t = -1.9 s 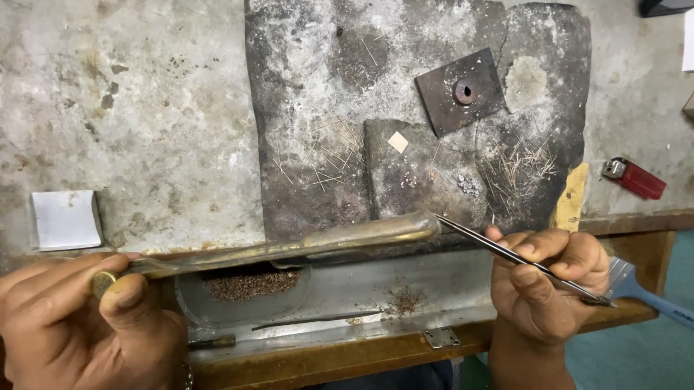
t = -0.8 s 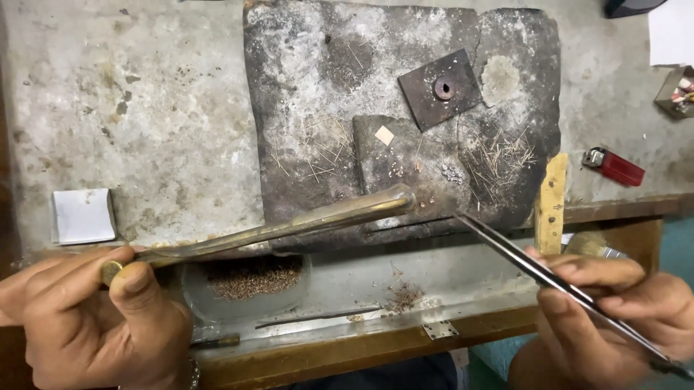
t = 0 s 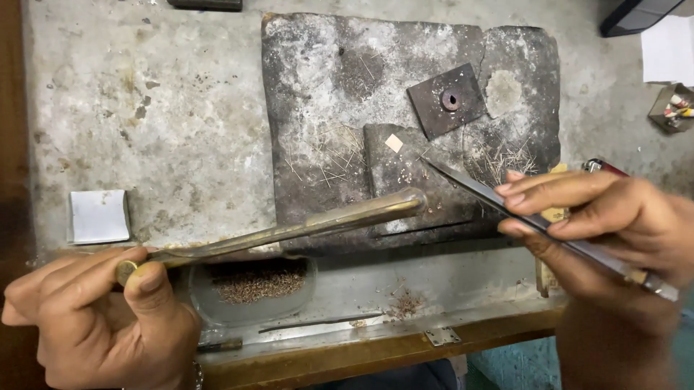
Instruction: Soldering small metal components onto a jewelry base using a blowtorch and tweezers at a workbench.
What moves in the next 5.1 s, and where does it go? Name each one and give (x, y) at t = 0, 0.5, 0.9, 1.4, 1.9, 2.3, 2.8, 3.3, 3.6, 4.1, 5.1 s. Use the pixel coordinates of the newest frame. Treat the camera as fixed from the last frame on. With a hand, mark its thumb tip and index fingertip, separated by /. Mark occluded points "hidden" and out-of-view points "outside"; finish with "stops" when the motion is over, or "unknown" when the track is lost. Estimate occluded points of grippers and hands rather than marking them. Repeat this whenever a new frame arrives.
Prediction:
brass blowtorch: (276, 234) (283, 236) (292, 229) (302, 239) (304, 240) (303, 243) (304, 241) (306, 242) (305, 242) (285, 235) (300, 233)
steel tweezers: (548, 227) (564, 142) (558, 240) (516, 243) stops
left hand: (145, 259)/(128, 263) (154, 261)/(129, 261) (165, 253)/(145, 252) (175, 248)/(156, 249) (182, 254)/(160, 250) (181, 257)/(162, 251) (180, 258)/(160, 249) (184, 257)/(162, 249) (180, 258)/(161, 251) (156, 256)/(141, 252) (178, 250)/(158, 250)
right hand: (507, 227)/(563, 224) (542, 163)/(587, 137) (567, 248)/(606, 237) (518, 249)/(542, 244) (515, 254)/(539, 250) stops

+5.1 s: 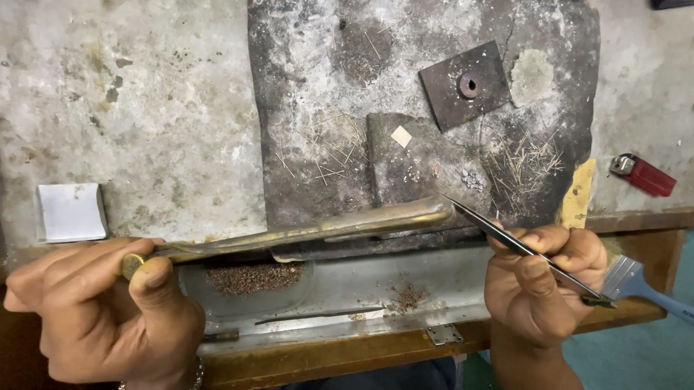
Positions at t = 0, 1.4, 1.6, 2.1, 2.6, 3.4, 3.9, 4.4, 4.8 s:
brass blowtorch: (293, 235) (299, 229) (301, 229) (270, 224) (286, 232) (298, 234) (262, 227) (260, 223) (257, 226)
steel tweezers: (529, 251) (536, 255) (537, 255) (524, 248) (530, 258) (532, 264) (514, 254) (513, 253) (533, 329)
left hand: (153, 257)/(134, 254) (152, 256)/(137, 251) (156, 255)/(139, 248) (118, 261)/(106, 254) (137, 257)/(127, 261) (151, 258)/(135, 255) (108, 267)/(102, 257) stops
right hand: (532, 263)/(560, 263) (533, 261)/(560, 260) (534, 260)/(559, 259) (530, 263)/(558, 260) (526, 270)/(554, 268) (523, 271)/(551, 271) (518, 271)/(548, 272) (517, 270)/(547, 275) (522, 335)/(558, 328)

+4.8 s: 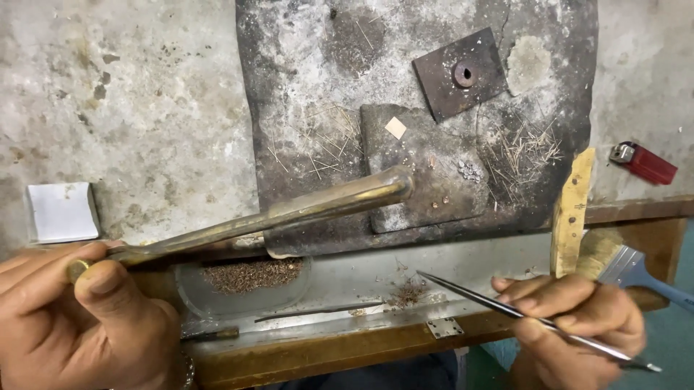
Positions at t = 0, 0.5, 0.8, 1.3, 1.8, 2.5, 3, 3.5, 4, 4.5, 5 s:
brass blowtorch: (252, 222) (245, 222) (225, 219) (101, 168) (106, 187) (220, 218) (213, 221) (221, 221) (271, 234) (297, 236) (302, 238)
steel tweezers: (534, 320) (526, 327) (563, 323) (498, 221) (518, 56) (603, 132) (614, 98) (619, 99) (571, 226) (550, 227) (543, 229)
left hand: (103, 264)/(93, 255) (82, 274)/(82, 267) (43, 291)/(44, 277) outside outside (27, 285)/(38, 281) (34, 277)/(83, 339) (53, 267)/(98, 324) (130, 264)/(117, 260) (159, 256)/(145, 253) (164, 256)/(147, 251)
right hand: (523, 326)/(560, 318) (498, 334)/(537, 330) (560, 345)/(622, 348) (438, 201)/(483, 209) (458, 53)/(538, 36) (589, 160)/(651, 131) (583, 75)/(624, 81) (559, 105)/(617, 95) (571, 233)/(606, 222) (556, 235)/(583, 228) (547, 237)/(578, 230)

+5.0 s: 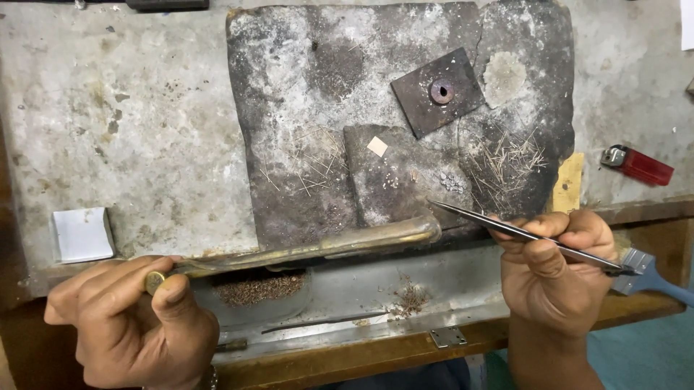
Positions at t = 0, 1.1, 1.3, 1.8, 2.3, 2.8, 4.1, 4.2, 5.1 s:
brass blowtorch: (296, 253) (296, 257) (296, 257) (296, 256) (268, 253) (255, 253) (201, 243) (199, 243) (204, 234)
steel tweezers: (534, 237) (531, 240) (531, 240) (531, 240) (531, 240) (493, 306) outside outside outside
left hand: (169, 274)/(155, 270) (169, 277)/(154, 273) (169, 277)/(152, 273) (168, 278)/(152, 272) (137, 283)/(125, 277) (120, 293)/(111, 283) (31, 312)/(45, 297) (28, 313)/(45, 297) (46, 296)/(55, 295)
right hand: (538, 245)/(568, 238) (537, 249)/(564, 241) (536, 251)/(563, 241) (538, 250)/(564, 240) (541, 251)/(566, 241) (475, 307)/(503, 313) (443, 12)/outside (451, 8)/outside outside

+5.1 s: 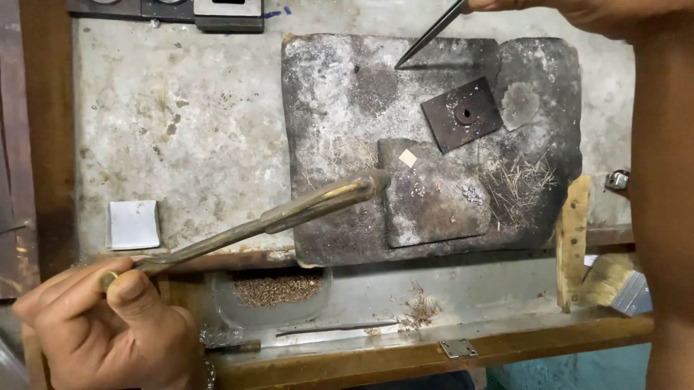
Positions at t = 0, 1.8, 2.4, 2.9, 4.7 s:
brass blowtorch: (252, 227) (293, 236) (296, 239) (307, 257) (301, 248)
steel tweezers: (450, 15) (685, 239) (661, 227) (585, 336) (664, 248)
red lighter: (621, 182) (621, 182) (663, 202) hidden (659, 189)
thin metal wire pin: (397, 68) (453, 229) stops
left hand: (125, 270)/(121, 273) (183, 257)/(175, 266) (181, 271)/(171, 269) (187, 284)/(173, 278) (189, 273)/(176, 272)
right hand: (516, 13)/(512, 5) outside (621, 201)/(684, 185) (531, 309)/(518, 282) (693, 282)/outside

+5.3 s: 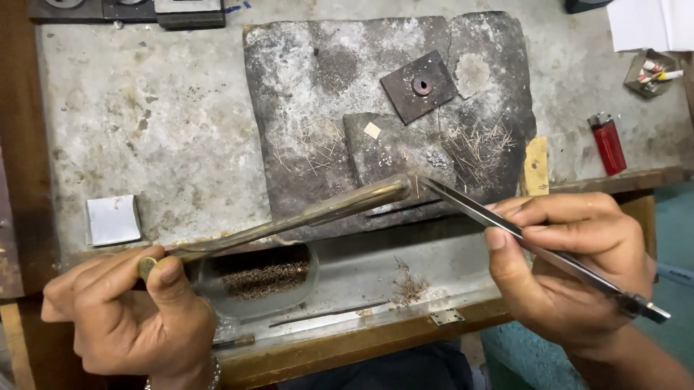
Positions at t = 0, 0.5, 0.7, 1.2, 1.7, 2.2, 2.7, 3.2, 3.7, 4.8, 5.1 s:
brass blowtorch: (280, 224) (281, 226) (281, 226) (283, 222) (281, 221) (310, 213) (318, 212) (327, 218) stops
steel tweezers: (542, 249) (536, 262) (531, 253) (525, 258) (515, 251) (514, 254) (531, 226) (515, 221) (508, 223) stops
thin metal wire pin: (418, 187) (444, 174) (454, 169) (447, 192) (439, 189) (438, 182) (437, 177) (436, 171) hidden hidden hidden
left hand: (163, 256)/(150, 258) (166, 255)/(150, 257) (164, 257)/(151, 259) (174, 251)/(160, 256) (174, 250)/(160, 254) (206, 238)/(191, 244) (216, 231)/(206, 240) (227, 237)/(208, 235) stops
right hand: (490, 231)/(513, 240) (502, 252)/(533, 263) (516, 250)/(555, 274) (510, 257)/(543, 269) (502, 251)/(534, 261) (510, 259)/(548, 270) (525, 233)/(559, 236) (512, 228)/(544, 230) (508, 232)/(540, 232) stops

